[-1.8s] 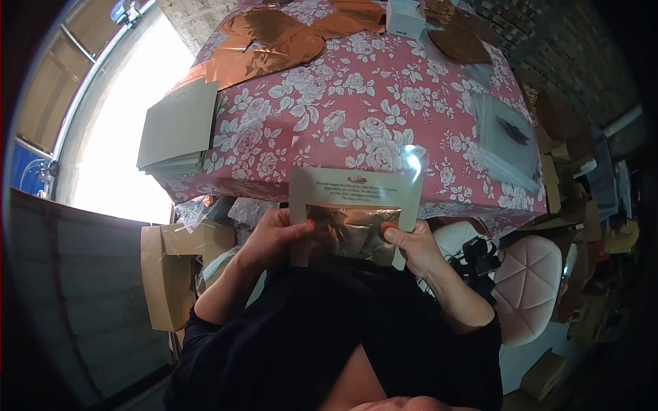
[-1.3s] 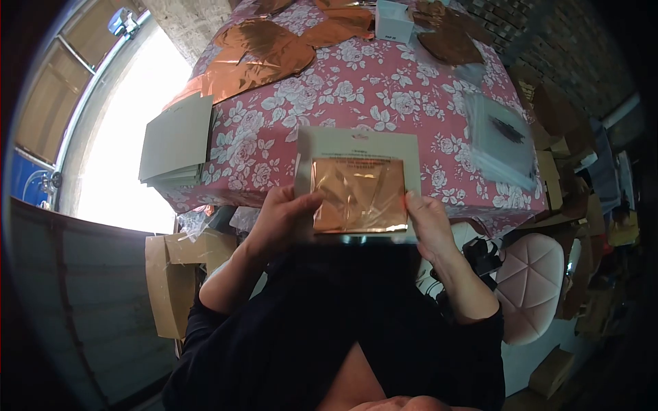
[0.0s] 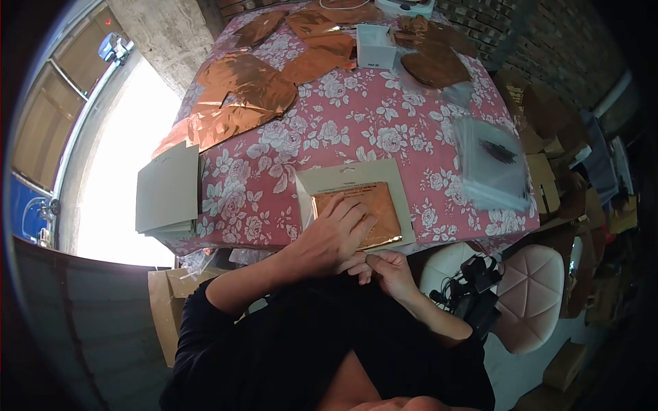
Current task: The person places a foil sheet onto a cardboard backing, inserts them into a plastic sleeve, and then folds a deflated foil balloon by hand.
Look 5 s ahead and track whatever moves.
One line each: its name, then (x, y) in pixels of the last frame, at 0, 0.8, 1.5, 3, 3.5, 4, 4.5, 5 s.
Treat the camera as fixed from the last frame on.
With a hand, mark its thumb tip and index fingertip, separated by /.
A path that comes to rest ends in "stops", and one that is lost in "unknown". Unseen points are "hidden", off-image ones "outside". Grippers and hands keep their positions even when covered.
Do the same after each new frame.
plastic sleeve with card and folded copper foil: (355, 209) (358, 191) (344, 192) (346, 186) stops
thin clear straw: hidden hidden hidden (403, 216) (403, 211) (420, 202) (402, 210) (406, 182)
left hand: (364, 256)/(372, 217) (356, 236)/(364, 199) (313, 216)/(316, 169) (372, 199)/(389, 183) (373, 200)/(389, 186) (372, 200)/(391, 185) (377, 198)/(386, 184) (372, 201)/(389, 183)
right hand: (370, 255)/(354, 262) (369, 245)/(356, 254) (450, 129)/(451, 133) (417, 229)/(419, 223) (419, 227)/(422, 221) (428, 216)/(427, 209) (420, 220)/(420, 216) (413, 199)/(409, 216)

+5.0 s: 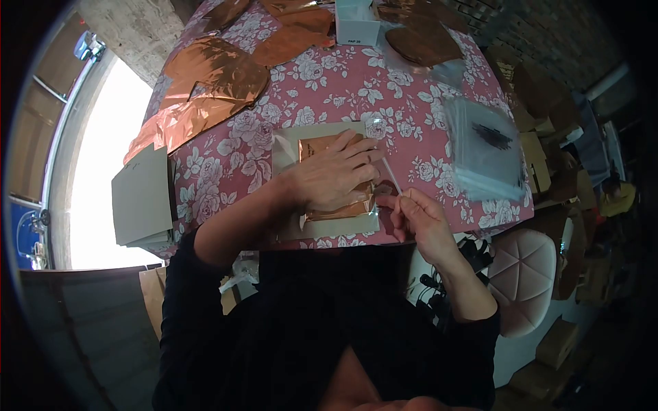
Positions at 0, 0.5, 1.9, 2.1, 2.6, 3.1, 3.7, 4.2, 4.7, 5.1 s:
thin clear straw: (393, 177) (394, 173) (383, 215) (382, 215) (380, 216) (378, 215) (377, 214) (376, 215) (380, 210) (376, 214)
left hand: (355, 196)/(374, 177) (358, 197)/(379, 175) (368, 196)/(376, 146) (368, 197)/(377, 146) (371, 209)/(383, 147) (367, 217)/(385, 146) (363, 222)/(385, 143) stops
right hand: (401, 197)/(397, 215) (403, 190)/(396, 207) (399, 218)/(402, 214) stops

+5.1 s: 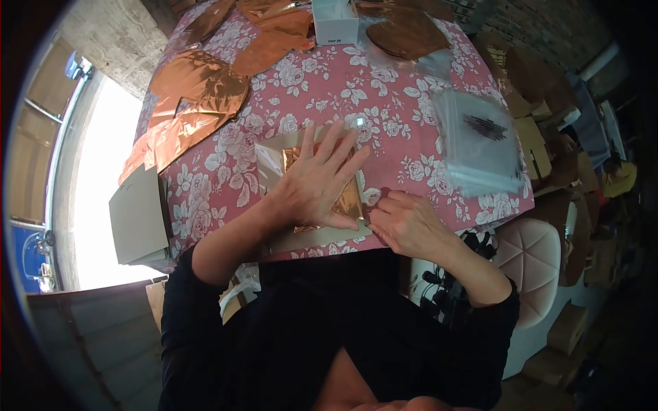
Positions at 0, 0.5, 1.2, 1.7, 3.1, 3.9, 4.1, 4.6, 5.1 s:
plastic sleeve with card and folded copper foil: (313, 190) (313, 190) (313, 190) (313, 189) (322, 213) (348, 229) (361, 195) (297, 209) (268, 229)
thin clear straw: (365, 220) (367, 218) (365, 221) (369, 218) hidden hidden (437, 211) stops
left hand: (354, 232)/(365, 147) (351, 199)/(359, 156) (359, 220)/(363, 158) (356, 223)/(363, 157) (354, 256)/(382, 190) (354, 270)/(382, 200) (298, 205)/(277, 152) (225, 171)/(213, 140) (271, 194)/(273, 162)
right hand: (378, 225)/(385, 224) (381, 227)/(389, 228) (378, 227)/(383, 223) (381, 231)/(381, 222) (393, 261)/(376, 266) (371, 261)/(362, 262) (384, 244)/(376, 252) (349, 245)/(351, 258) (325, 253)/(344, 258)

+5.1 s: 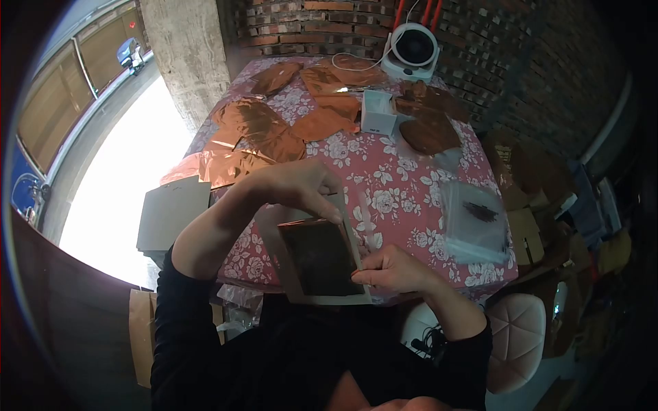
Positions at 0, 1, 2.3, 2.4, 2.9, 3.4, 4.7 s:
plastic sleeve with card and folded copper foil: (316, 252) (347, 258) (349, 273) (347, 274) (344, 282) (341, 280) (372, 155)
left hand: (330, 224)/(330, 206) (364, 213)/(376, 197) (317, 226)/(318, 217) (316, 229)/(319, 219) (300, 239)/(305, 237) (306, 245)/(304, 233) (353, 173)/(358, 168)
right hand: (353, 278)/(365, 287) (383, 200)/(385, 187) (400, 249)/(380, 234) (396, 251)/(379, 234) (400, 263)/(388, 262) (442, 211)/(424, 232) (425, 179)/(414, 188)

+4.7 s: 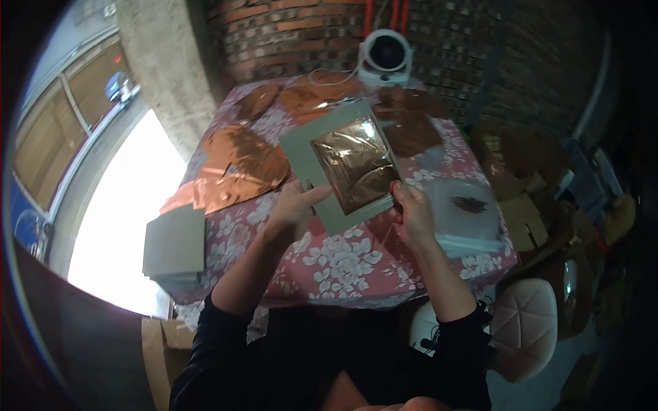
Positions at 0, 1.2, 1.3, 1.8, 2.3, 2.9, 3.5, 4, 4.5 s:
left hand: (326, 184)/(332, 178) (161, 335)/(162, 336) (149, 311)/(151, 308) (275, 269)/(276, 263) (152, 320)/(152, 325) (210, 234)/(188, 194) (245, 197)/(240, 189) (257, 190)/(252, 186) (258, 172)/(255, 177)
right hand: (400, 180)/(391, 190) (347, 194)/(334, 197) (339, 199)/(326, 198) (278, 261)/(257, 238) (285, 232)/(276, 233) (289, 234)/(281, 234) (289, 236)/(281, 236) (286, 238)/(281, 238) (283, 228)/(277, 232)

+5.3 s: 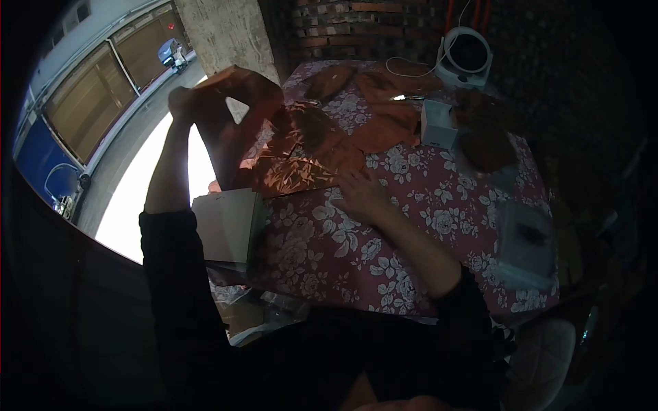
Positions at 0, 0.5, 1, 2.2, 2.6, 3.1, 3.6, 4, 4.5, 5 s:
copper letter A foil balloon: (234, 115) (198, 62) (285, 184) (406, 232) (402, 233) (394, 231) stops
left hand: (194, 89)/(191, 98) (170, 5)/outside (272, 22)/(296, 18) (407, 173)/(392, 169) (362, 133)/(357, 138) (357, 136)/(350, 130) (356, 126)/(350, 124) (354, 131)/(353, 130) (352, 132)/(349, 128) (361, 128)/(358, 136)
right hand: (336, 202)/(338, 177) (334, 180)/(348, 145) (357, 254)/(331, 189) (436, 237)/(443, 211) (425, 228)/(431, 205) (387, 164)/(385, 157) (377, 152)/(377, 150) (377, 138)/(380, 142) (381, 126)/(381, 133) (379, 131)/(381, 137)

